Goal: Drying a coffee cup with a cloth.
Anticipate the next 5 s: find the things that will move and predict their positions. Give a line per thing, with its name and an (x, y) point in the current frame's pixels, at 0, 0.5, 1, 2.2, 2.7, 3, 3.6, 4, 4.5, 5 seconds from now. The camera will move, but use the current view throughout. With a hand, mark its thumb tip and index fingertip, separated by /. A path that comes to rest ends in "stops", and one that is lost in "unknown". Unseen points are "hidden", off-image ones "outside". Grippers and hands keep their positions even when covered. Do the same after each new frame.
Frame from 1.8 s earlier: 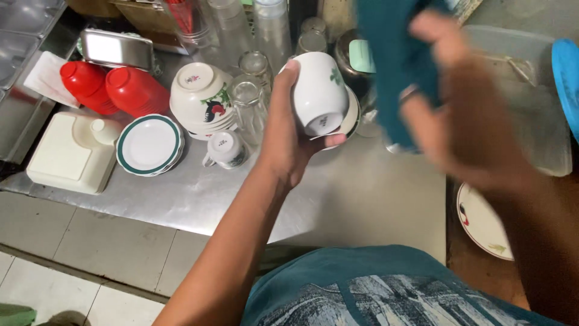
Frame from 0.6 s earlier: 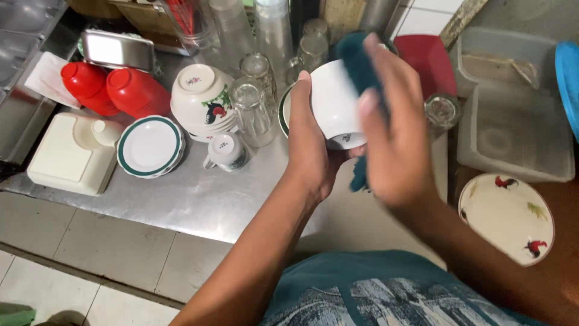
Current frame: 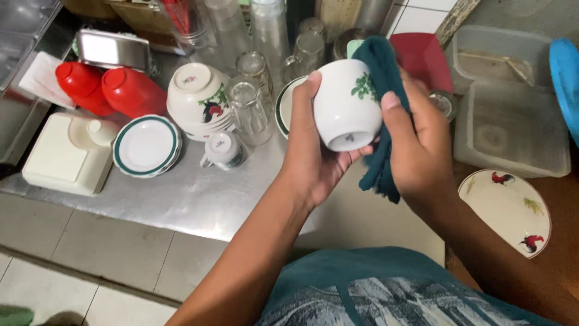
white coffee cup with green floral print: (346, 104) (329, 93) (360, 92) (356, 101) (344, 100) (338, 103) (346, 113) (324, 105) (336, 109) (350, 110)
dark teal cloth: (385, 113) (409, 116) (421, 104) (385, 98) (374, 96) (377, 110) (381, 120) (360, 117) (377, 116) (389, 110)
left hand: (313, 70)/(360, 79) (284, 66)/(351, 68) (319, 56)/(351, 62) (322, 69)/(352, 69) (309, 65)/(350, 70) (306, 69)/(350, 76) (306, 71)/(348, 80) (297, 73)/(342, 84) (292, 76)/(345, 78) (306, 62)/(356, 80)
right hand: (386, 102)/(375, 68) (443, 80)/(397, 75) (442, 76)/(433, 80) (394, 85)/(387, 46) (372, 114)/(358, 90) (373, 122)/(357, 99) (379, 104)/(372, 84) (359, 145)/(338, 124) (378, 119)/(371, 89) (383, 115)/(383, 78)

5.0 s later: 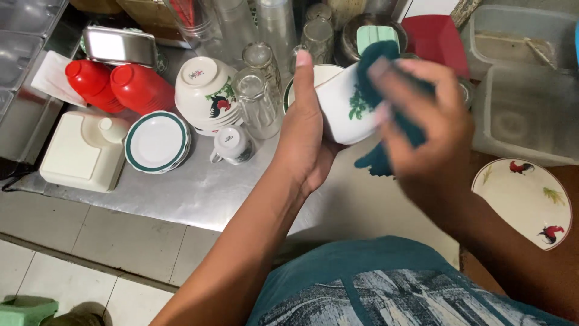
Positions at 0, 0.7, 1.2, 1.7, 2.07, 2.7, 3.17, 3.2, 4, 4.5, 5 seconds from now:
white coffee cup with green floral print: (348, 105) (342, 89) (319, 104) (310, 105) (320, 118) (318, 111) (401, 79) (404, 79) (328, 94) (335, 117) (337, 133)
dark teal cloth: (387, 104) (413, 132) (378, 121) (371, 137) (355, 127) (380, 144) (411, 158) (414, 158) (395, 134) (361, 131) (360, 109)
left hand: (299, 57)/(354, 72) (283, 56)/(355, 59) (286, 87)/(332, 80) (269, 87)/(313, 83) (273, 91)/(307, 100) (291, 74)/(318, 88) (324, 72)/(340, 80) (324, 72)/(335, 77) (302, 54)/(317, 64) (307, 72)/(333, 86) (308, 74)/(342, 78)
right hand: (382, 110)/(380, 70) (428, 97)/(412, 81) (373, 110)/(355, 77) (359, 136)/(338, 107) (352, 130)/(327, 100) (374, 126)/(362, 101) (445, 79)/(382, 84) (465, 72)/(383, 78) (402, 95)/(385, 98) (366, 104)/(347, 79) (356, 122)/(338, 101)

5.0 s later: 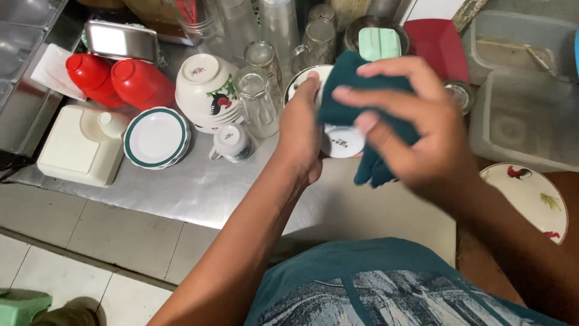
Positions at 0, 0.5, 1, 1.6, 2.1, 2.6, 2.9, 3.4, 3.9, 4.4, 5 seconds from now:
white coffee cup with green floral print: (342, 134) (348, 143) (337, 123) (326, 132) (319, 141) (314, 133) (320, 130) (320, 144) (317, 160) (318, 167) (310, 174)
dark teal cloth: (366, 110) (373, 114) (374, 123) (369, 129) (356, 135) (352, 135) (364, 129) (352, 130) (344, 143) (345, 149) (335, 156)
left hand: (314, 74)/(348, 79) (328, 78)/(364, 88) (313, 80)/(347, 87) (308, 95)/(342, 104) (304, 106)/(336, 114) (302, 101)/(334, 106) (306, 99)/(341, 108) (312, 105)/(342, 112) (308, 115)/(334, 123) (306, 122)/(331, 131) (302, 122)/(329, 133)
right hand: (363, 123)/(344, 101) (368, 121)/(352, 106) (373, 118)/(364, 90) (364, 129)/(357, 104) (345, 146)/(340, 122) (342, 156)/(338, 130) (354, 140)/(349, 114) (347, 148)/(335, 130) (336, 157)/(327, 135) (340, 165)/(323, 146) (332, 184)/(312, 158)

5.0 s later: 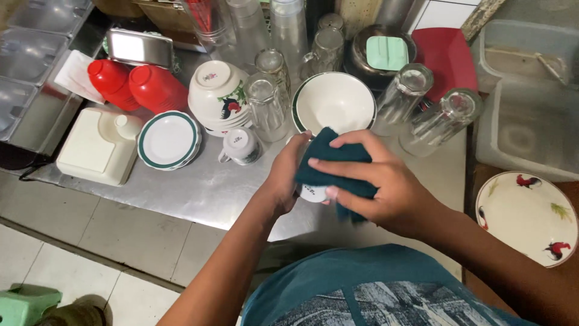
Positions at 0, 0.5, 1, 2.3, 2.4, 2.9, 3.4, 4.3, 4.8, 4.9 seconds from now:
white coffee cup with green floral print: (313, 184) (327, 174) (326, 175) (334, 175) (342, 177) (342, 198) (347, 185) (322, 189) (324, 189) (328, 182)
dark teal cloth: (337, 168) (354, 167) (362, 178) (384, 185) (388, 177) (403, 197) (404, 169) (345, 178) (348, 178) (363, 189)
left hand: (306, 132)/(333, 143) (310, 137)/(327, 149) (312, 138)/(324, 148) (323, 136)/(341, 143) (332, 132)/(358, 140) (351, 161)/(367, 165) (350, 147)/(354, 154) (303, 138)/(322, 156) (301, 138)/(319, 145) (304, 139)/(322, 146)
right hand: (334, 196)/(314, 170) (342, 169)/(333, 144) (345, 165)/(338, 139) (372, 150)/(362, 152) (399, 124)/(368, 131) (379, 155)/(368, 169) (393, 133)/(386, 140) (342, 189)/(322, 165) (346, 201)/(327, 170) (352, 174)/(337, 149)

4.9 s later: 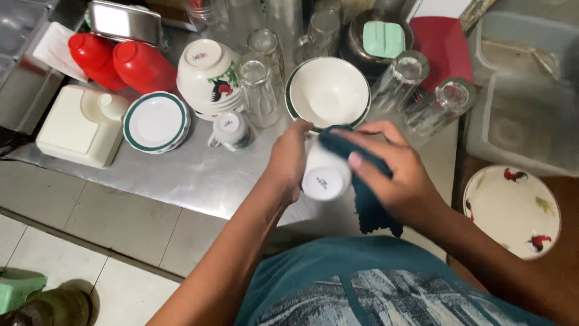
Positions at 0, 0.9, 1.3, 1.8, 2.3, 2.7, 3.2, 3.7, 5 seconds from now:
white coffee cup with green floral print: (326, 170) (329, 175) (326, 182) (327, 167) (332, 178) (360, 144) (362, 150) (340, 154) (339, 139)
dark teal cloth: (365, 177) (363, 172) (355, 171) (361, 177) (377, 212) (391, 185) (393, 187) (375, 182) (408, 190)
left hand: (305, 126)/(322, 135) (313, 129)/(333, 135) (312, 125)/(328, 133) (308, 123)/(322, 133) (318, 122)/(337, 140) (361, 138)/(351, 111) (348, 128)/(355, 138) (318, 121)/(351, 133) (344, 117)/(343, 109)
right hand: (354, 161)/(340, 135) (350, 146)/(341, 142) (352, 170)/(333, 161) (354, 137)/(341, 128) (355, 179)/(345, 178) (380, 124)/(366, 135) (383, 130)/(363, 132) (347, 161)/(344, 159) (368, 144)/(343, 149)

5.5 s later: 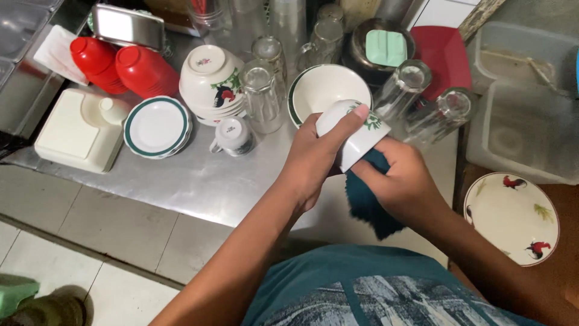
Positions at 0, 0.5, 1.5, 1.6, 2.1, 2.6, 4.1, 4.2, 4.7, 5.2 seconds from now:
white coffee cup with green floral print: (355, 132) (372, 111) (360, 124) (361, 120) (330, 141) (326, 159) (318, 163) (314, 165) (226, 149) (167, 146)
dark teal cloth: (369, 195) (393, 183) (429, 196) (437, 197) (354, 153) (357, 159) (363, 159) (358, 163) (376, 185) (374, 194)
left hand: (361, 110)/(361, 116) (357, 104)/(336, 89) (350, 117)/(331, 99) (355, 119)/(328, 98) (312, 106)/(349, 115) (293, 102)/(320, 139) (280, 124)/(318, 146) (284, 126)/(325, 150) (192, 141)/(235, 130) (142, 137)/(160, 136)
right hand: (355, 163)/(348, 155) (396, 126)/(375, 119) (433, 127)/(418, 132) (451, 133)/(434, 137) (355, 148)/(353, 100) (347, 107)/(322, 118) (332, 177)/(341, 139) (331, 176)/(330, 144) (362, 166)/(359, 160) (360, 178)/(362, 175)

